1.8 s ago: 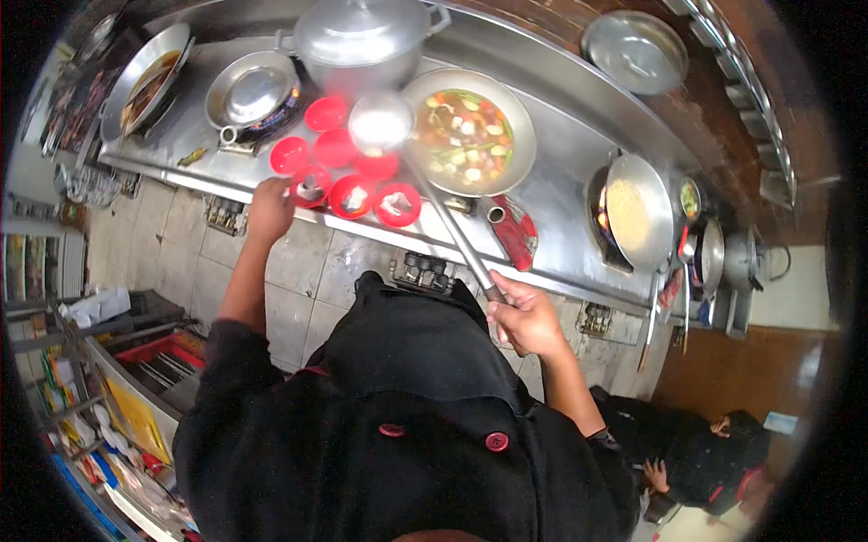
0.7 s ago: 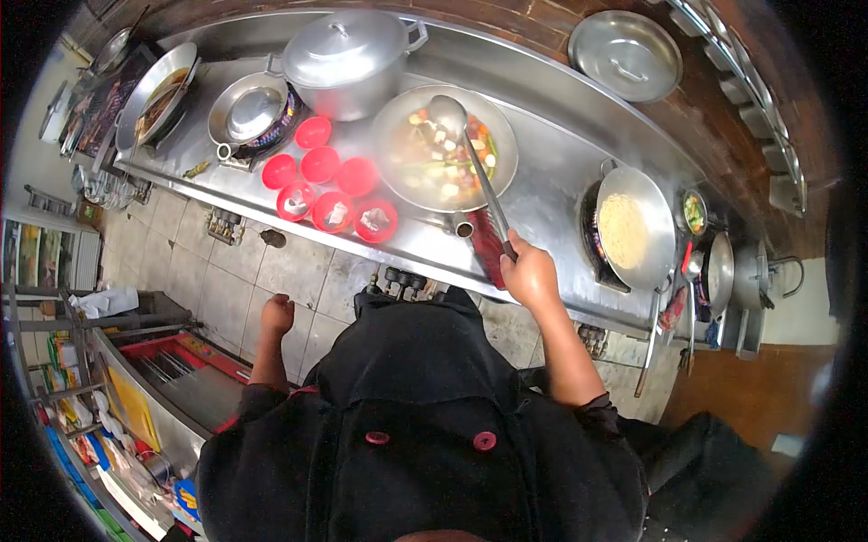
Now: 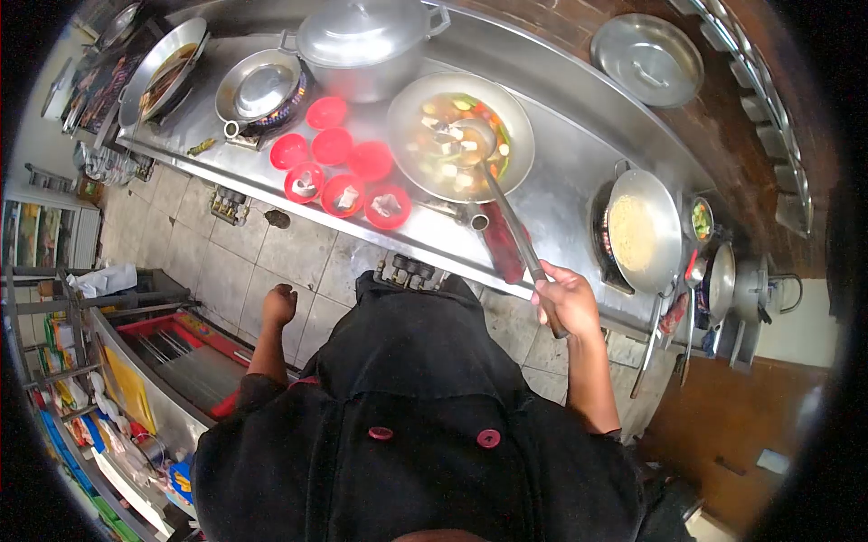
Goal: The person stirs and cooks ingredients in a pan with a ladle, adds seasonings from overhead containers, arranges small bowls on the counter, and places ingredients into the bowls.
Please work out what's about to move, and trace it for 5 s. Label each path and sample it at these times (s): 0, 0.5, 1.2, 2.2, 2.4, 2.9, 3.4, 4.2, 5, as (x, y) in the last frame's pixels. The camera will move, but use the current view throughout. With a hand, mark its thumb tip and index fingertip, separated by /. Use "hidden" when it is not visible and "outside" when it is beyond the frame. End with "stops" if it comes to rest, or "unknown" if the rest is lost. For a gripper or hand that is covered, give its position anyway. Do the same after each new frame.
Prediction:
long metal ladle: (502, 203) (513, 206) (483, 179) (478, 183) (477, 180) (488, 193) (498, 213) (493, 193) (478, 201)
left hand: (294, 290)/(289, 286) (299, 279)/(293, 272) (301, 281)/(295, 276) (304, 276)/(299, 270) (305, 277)/(300, 271) (309, 281)/(303, 274) (310, 275)/(305, 269) (304, 281)/(299, 276) (309, 274)/(304, 269)
right hand: (539, 279)/(537, 260) (541, 301)/(549, 275) (522, 248)/(521, 228) (539, 274)/(539, 239) (551, 270)/(545, 241) (557, 282)/(550, 251) (556, 320)/(559, 287) (529, 307)/(536, 280) (501, 282)/(508, 258)

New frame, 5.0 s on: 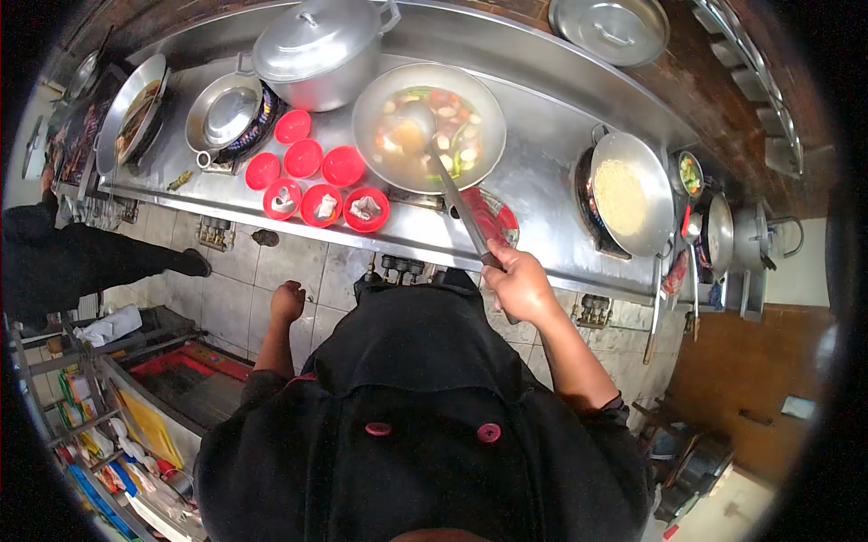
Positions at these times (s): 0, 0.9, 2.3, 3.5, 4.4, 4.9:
long metal ladle: (450, 190) (457, 199) (445, 195) (337, 203) (416, 183) (415, 196)
white fish piece: hidden (389, 151) (389, 150) (299, 142) (296, 162) (296, 162)
left hand: (302, 288)/(297, 284) (303, 296)/(298, 290) (316, 309)/(311, 306) (278, 286)/(279, 278) (284, 294)/(287, 283) (285, 293)/(284, 282)
right hand: (486, 268)/(490, 243) (513, 273)/(509, 246) (489, 280)/(489, 250) (373, 299)/(378, 269) (422, 300)/(433, 271) (424, 280)/(438, 260)

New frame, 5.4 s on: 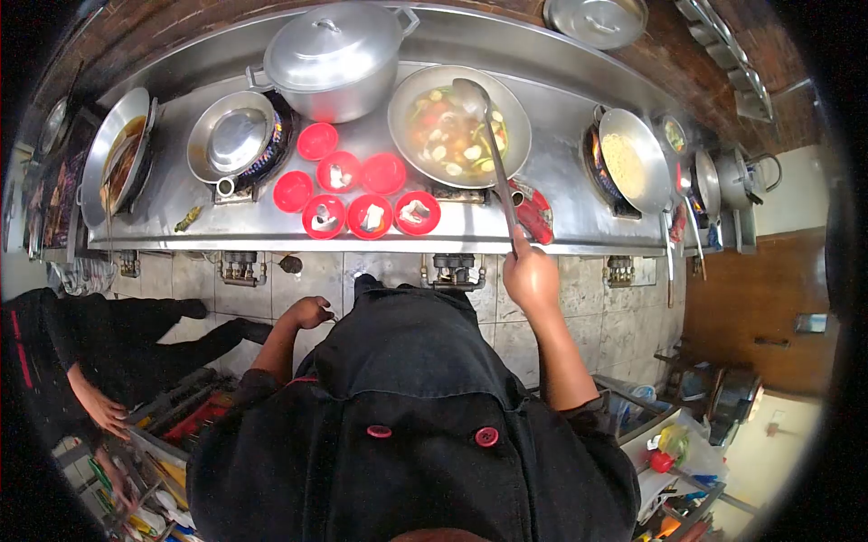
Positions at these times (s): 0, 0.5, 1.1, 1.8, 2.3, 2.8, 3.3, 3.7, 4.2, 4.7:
long metal ladle: (495, 160) (495, 170) (476, 192) (474, 190) (450, 192) (452, 199) (426, 198) (358, 209) (348, 209) (359, 201)
curved white fish piece: hidden hidden (426, 127) (419, 123) (416, 137) (416, 143) (365, 151) (342, 164) (317, 179) (294, 193)
left hand: (332, 315)/(326, 306) (327, 316)/(327, 313) (334, 314)/(326, 304) (331, 316)/(324, 305) (331, 313)/(325, 305) (328, 306)/(324, 296) (290, 167)/(288, 151) (302, 173)/(299, 162) (294, 180)/(286, 168) (293, 178)/(290, 173)
right hand: (515, 254)/(519, 226) (525, 255)/(530, 227) (503, 243)/(500, 228) (510, 268)/(508, 244) (477, 299)/(485, 270) (477, 303)/(486, 273) (499, 305)/(495, 270) (433, 292)/(426, 263) (419, 282)/(414, 256) (430, 280)/(424, 252)

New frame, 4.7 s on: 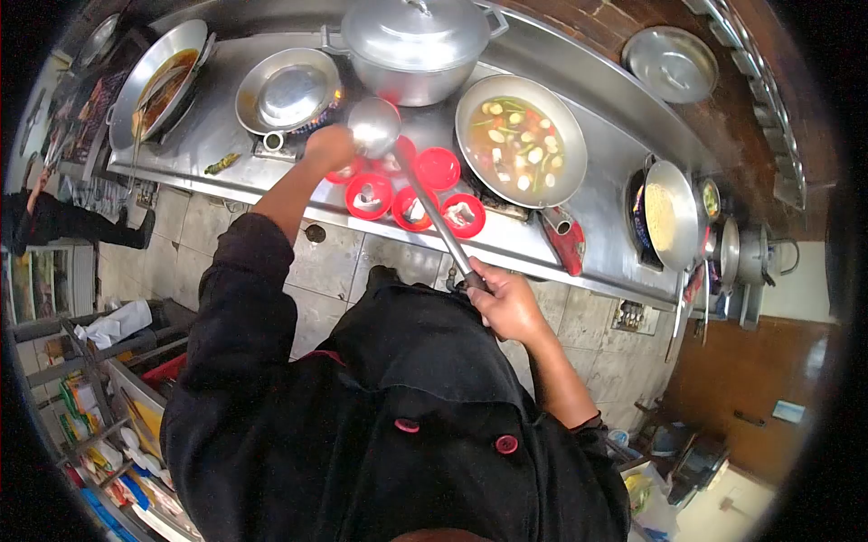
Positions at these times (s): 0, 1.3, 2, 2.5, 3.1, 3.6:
long metal ladle: (420, 194) (590, 216) (603, 234) (588, 213) (572, 213) (576, 225)
left hand: (346, 150)/(344, 144) (314, 219)/(308, 218) (339, 260)/(330, 258) (342, 258)/(335, 259) (340, 265)/(332, 263) (344, 266)/(336, 264)
right hand: (473, 290)/(472, 260) (609, 319)/(615, 293) (637, 303)/(630, 282) (620, 288)/(619, 265) (614, 285)/(613, 259) (617, 301)/(612, 278)

